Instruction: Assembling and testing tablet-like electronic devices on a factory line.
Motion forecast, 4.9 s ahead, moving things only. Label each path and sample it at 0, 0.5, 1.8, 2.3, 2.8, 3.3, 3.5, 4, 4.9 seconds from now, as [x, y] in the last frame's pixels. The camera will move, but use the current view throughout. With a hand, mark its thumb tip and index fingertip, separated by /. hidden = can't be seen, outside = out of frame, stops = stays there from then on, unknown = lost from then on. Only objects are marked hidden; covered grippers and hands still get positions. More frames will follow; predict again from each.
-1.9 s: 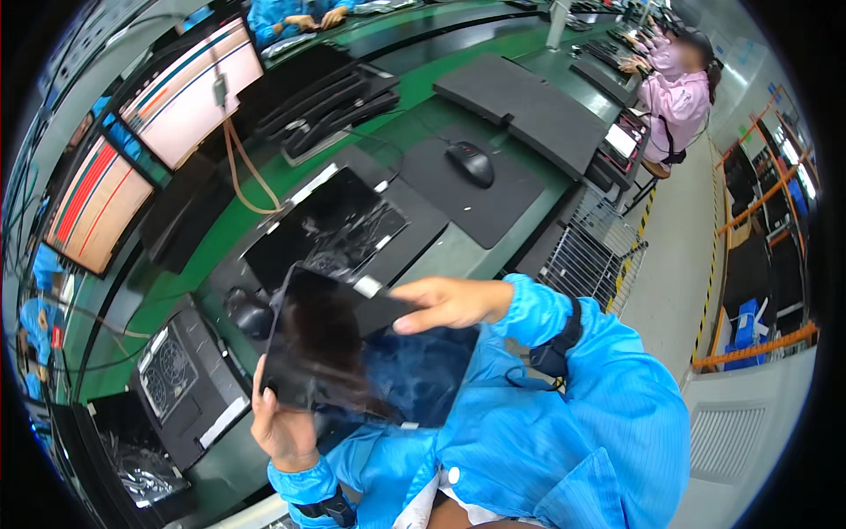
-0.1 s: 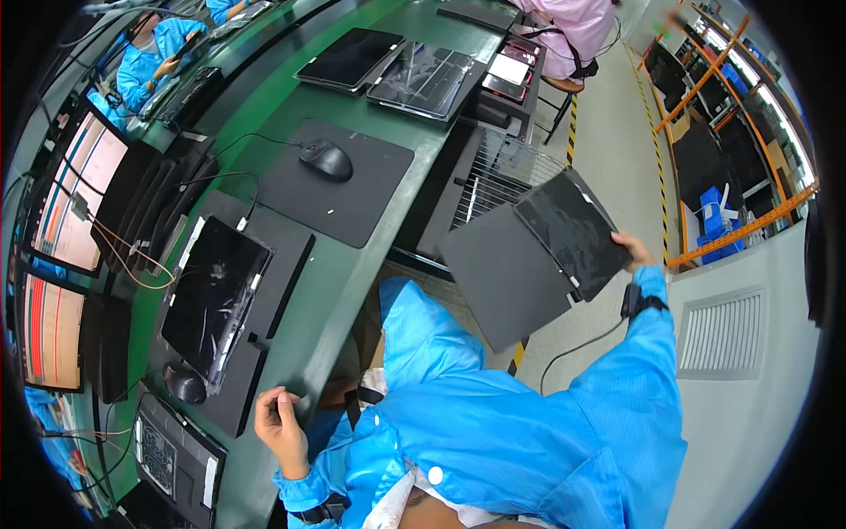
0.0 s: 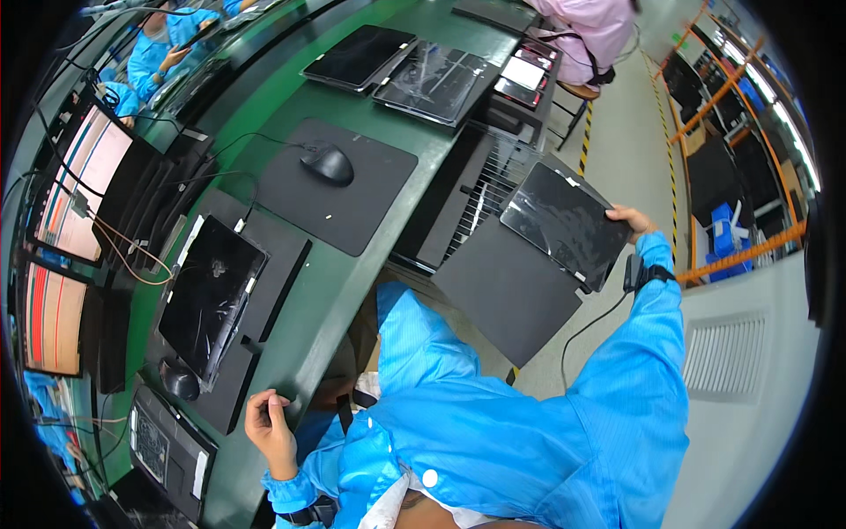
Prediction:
black tablet in plastic film: [566, 225] [515, 201] stops
black tablet in plastic film: [360, 56] [360, 56] [228, 500] outside outside [191, 523] [191, 523] [194, 524] [160, 459]
black foam tray: [522, 271] [493, 237] stops
black USB cable: hidden hidden [151, 411] [151, 411] [170, 413] [162, 451] [163, 448] [168, 444] [151, 393]
left hand: [272, 397]/[274, 393] [275, 399]/[275, 397] [246, 528]/[228, 508] outside outside outside/[215, 524] outside/[213, 523] outside/[214, 522] [167, 451]/[164, 442]
right hand: [608, 209]/[597, 208] [488, 141]/[497, 144] [202, 415]/[169, 407] [180, 395]/[165, 381] [187, 399]/[178, 396] [200, 482]/[188, 477] [199, 480]/[187, 473] [205, 485]/[195, 478] [188, 461]/[162, 448]

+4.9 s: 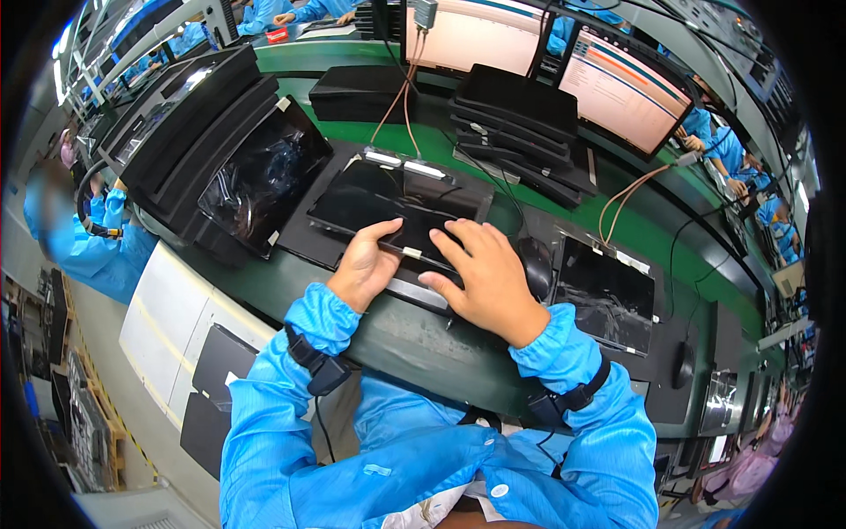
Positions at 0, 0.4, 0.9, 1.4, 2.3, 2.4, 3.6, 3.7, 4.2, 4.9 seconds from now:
black tablet in plastic film: [720, 401] [720, 401] [720, 401] [720, 401] [720, 401] [720, 401] [720, 401] [720, 401] [720, 401] [737, 392]
black tablet in plastic film: [605, 294] [605, 294] [605, 294] [606, 290] [224, 411] [217, 425] hidden hidden hidden hidden
left hand: [397, 218]/[407, 214] [363, 248]/[349, 235] [358, 248]/[338, 196] [586, 366]/[603, 323] [213, 426]/[199, 408] [207, 437]/[196, 421] [520, 377]/[522, 375] [517, 374]/[519, 373] [497, 347]/[518, 317] [514, 355]/[523, 308]
right hand: [431, 277]/[440, 235] [430, 270]/[428, 243] [432, 286]/[427, 254] [652, 326]/[657, 305] [563, 383]/[567, 363] [554, 385]/[556, 366] [668, 358]/[684, 345] [668, 359]/[683, 345] [678, 356]/[696, 346] [727, 413]/[736, 406]

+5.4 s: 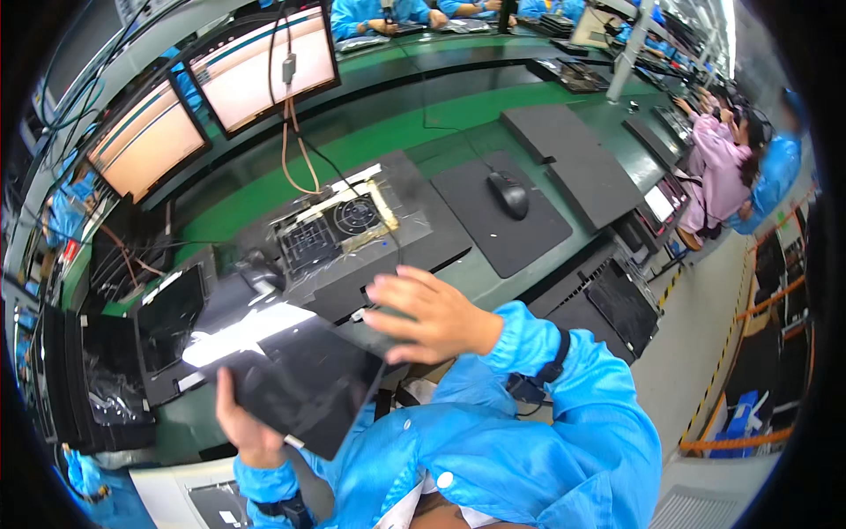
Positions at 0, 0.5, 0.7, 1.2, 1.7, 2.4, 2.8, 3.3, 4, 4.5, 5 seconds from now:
black tablet in plastic film: [284, 364] [306, 419] [310, 422] [240, 375] [244, 372] [289, 270] [362, 225] stops
black foam tray: [572, 161] [572, 161] [572, 161] [572, 161] [572, 161] [572, 161] [572, 161] [572, 161] [572, 161] [579, 165] [619, 198]
black USB cable: [397, 251] [415, 279] [360, 307] [352, 331] [354, 331] [426, 206] [450, 165] stops
left hand: [220, 367]/[246, 342] [276, 449]/[274, 421] [278, 446]/[274, 423] [199, 397]/[205, 388] [201, 395]/[205, 386] [305, 344]/[316, 334] [328, 297]/[284, 252] [331, 294]/[294, 249] [244, 357]/[226, 344] [231, 375]/[230, 369] [313, 372]/[318, 369]
right hand: [391, 349]/[373, 324] [387, 341]/[372, 336] [350, 370]/[331, 364] [319, 384]/[307, 368] [312, 389]/[302, 373] [381, 262]/[366, 253] [427, 197]/[415, 199] [428, 252]/[418, 214] [574, 189]/[589, 168] [577, 212]/[597, 196] [653, 253]/[643, 252]

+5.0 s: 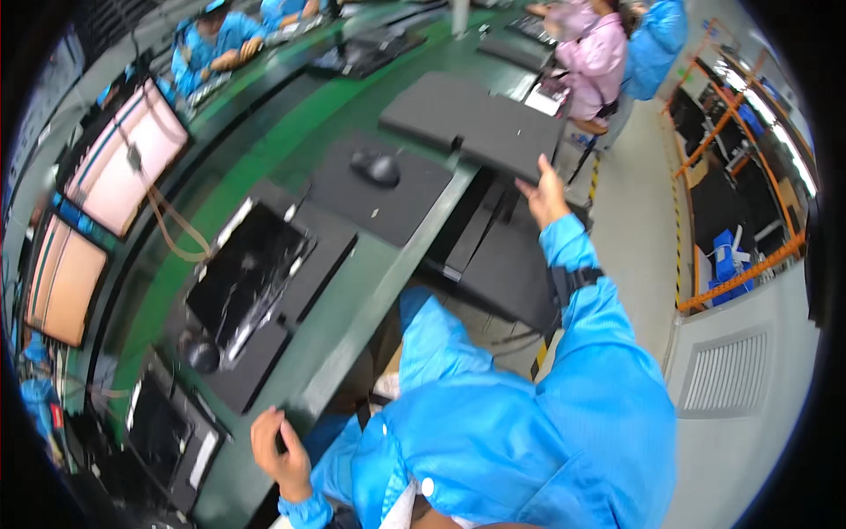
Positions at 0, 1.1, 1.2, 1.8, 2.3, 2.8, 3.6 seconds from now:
black tablet in plastic film: [526, 218] [526, 218] [526, 218] [526, 218] [526, 218] [537, 197] [279, 392]
right hand: [536, 154]/[527, 158] [336, 468]/[324, 461] [334, 457]/[325, 449] [341, 465]/[326, 455] [520, 260]/[532, 236] [545, 211]/[549, 203] [309, 318]/[307, 298]

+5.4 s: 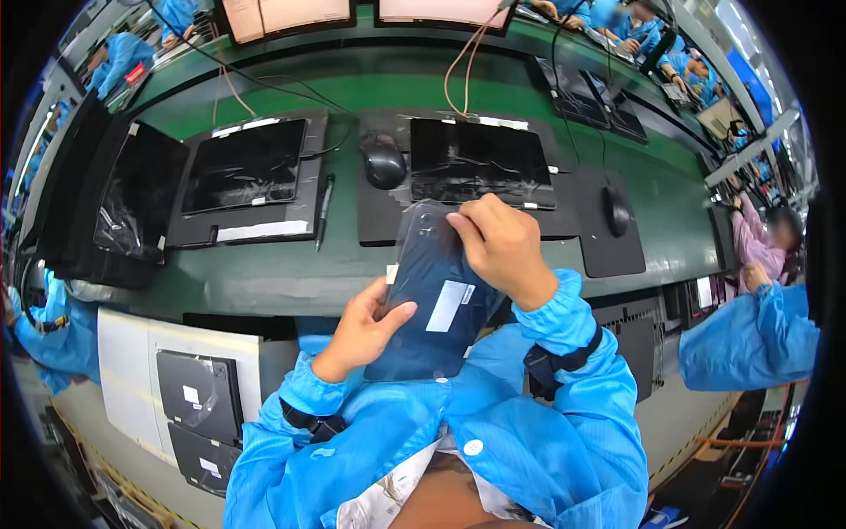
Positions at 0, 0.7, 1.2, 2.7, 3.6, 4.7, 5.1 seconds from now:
black tablet in plastic film: [436, 294] [442, 289] [651, 387] hidden [633, 360] stops
black tablet in plastic film: [245, 165] [245, 165] [245, 165] [245, 165] [245, 165] [248, 163] [182, 268]
black foam tray: [591, 102] [591, 102] [591, 102] [552, 106] [669, 229] stops
black tablet in plastic film: [570, 91] [570, 91] [570, 91] [508, 90] [662, 186] stops
black tablet in plastic film: [615, 106] [615, 106] [615, 106] [594, 104] [679, 261] stops
black USB cable: [344, 139] [344, 139] hidden hidden hidden [329, 110] [340, 152]
left hand: [413, 308]/[413, 271] [392, 302]/[392, 262] [466, 278]/[471, 270] [442, 294]/[445, 289] [371, 250]/[375, 236] [244, 181]/[241, 160] [166, 310]/[158, 287]
right hand: [454, 219]/[470, 223] [552, 272]/[563, 223] [668, 396]/[662, 388] [614, 114]/[604, 117] [681, 281]/[686, 305] [317, 146]/[313, 108] [390, 175]/[401, 137]

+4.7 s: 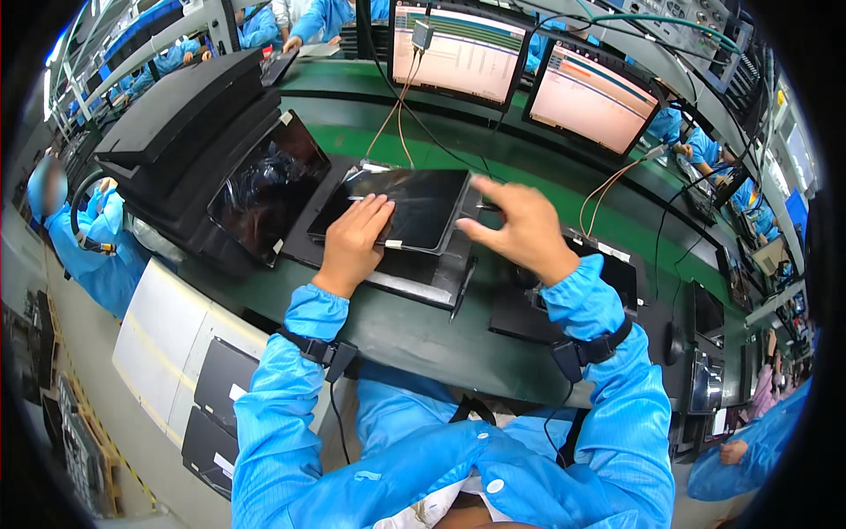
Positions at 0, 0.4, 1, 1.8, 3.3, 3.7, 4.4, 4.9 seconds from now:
black tablet in plastic film: [393, 208] [294, 281] [352, 309] [354, 314] [291, 171] [309, 173] stops
black USB cable: [486, 192] [484, 233] [484, 233] [484, 233] [484, 233] hidden hidden hidden
left hand: [382, 223]/[390, 203] [266, 317]/[257, 288] [317, 318]/[327, 297] [318, 325]/[326, 306] [276, 146]/[271, 121] [416, 267]/[418, 247] [454, 322]/[452, 324] [501, 377]/[502, 376]
right hand: [475, 224]/[480, 187] [515, 266]/[534, 237] [503, 263]/[516, 236] [504, 265]/[515, 238] [518, 350]/[522, 322] [522, 324]/[535, 294] [612, 461]/[638, 458] [607, 462]/[623, 456]

